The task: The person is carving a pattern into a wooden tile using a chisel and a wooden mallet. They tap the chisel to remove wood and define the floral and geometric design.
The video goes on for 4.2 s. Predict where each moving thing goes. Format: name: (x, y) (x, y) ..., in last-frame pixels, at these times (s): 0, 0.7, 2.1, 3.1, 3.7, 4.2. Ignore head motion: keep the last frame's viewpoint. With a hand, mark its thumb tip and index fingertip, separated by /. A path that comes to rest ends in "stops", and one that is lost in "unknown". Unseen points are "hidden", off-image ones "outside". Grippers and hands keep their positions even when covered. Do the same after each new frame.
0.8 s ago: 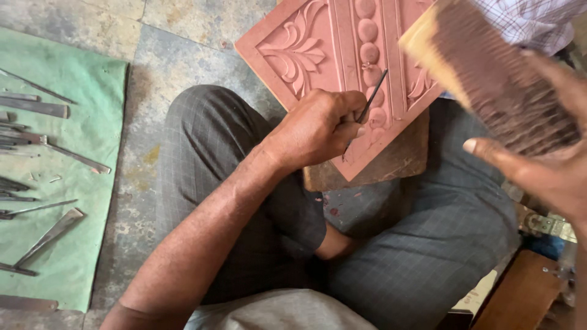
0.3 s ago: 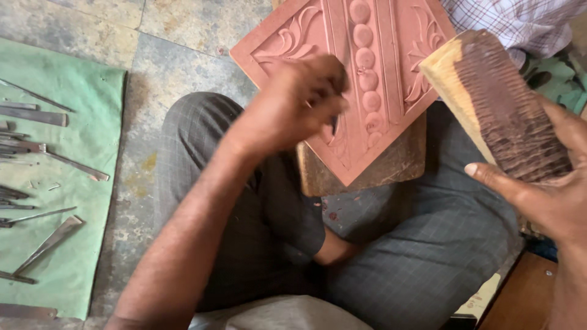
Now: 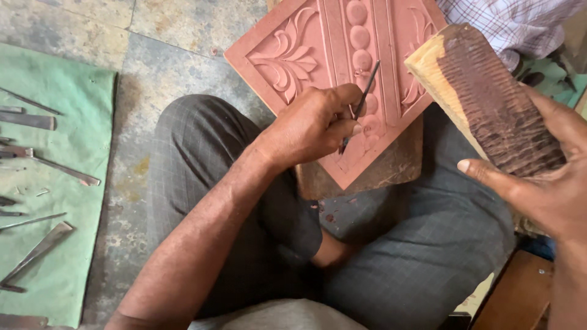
thin metal chisel: (360, 107) (358, 110) (332, 123) (335, 128) (344, 129) (351, 125)
wooden block mallet: (486, 105) (463, 86) (419, 83) (421, 80) (442, 80) (457, 84)
left hand: (355, 127)/(353, 114) (353, 130)/(347, 121) (335, 132)/(329, 131) (339, 145)/(333, 140) (344, 146)/(340, 141) (350, 143)/(341, 140)
right hand: (464, 159)/(498, 89) (453, 139)/(485, 57) (441, 132)/(456, 50) (430, 134)/(443, 57) (435, 136)/(459, 58) (448, 140)/(474, 62)

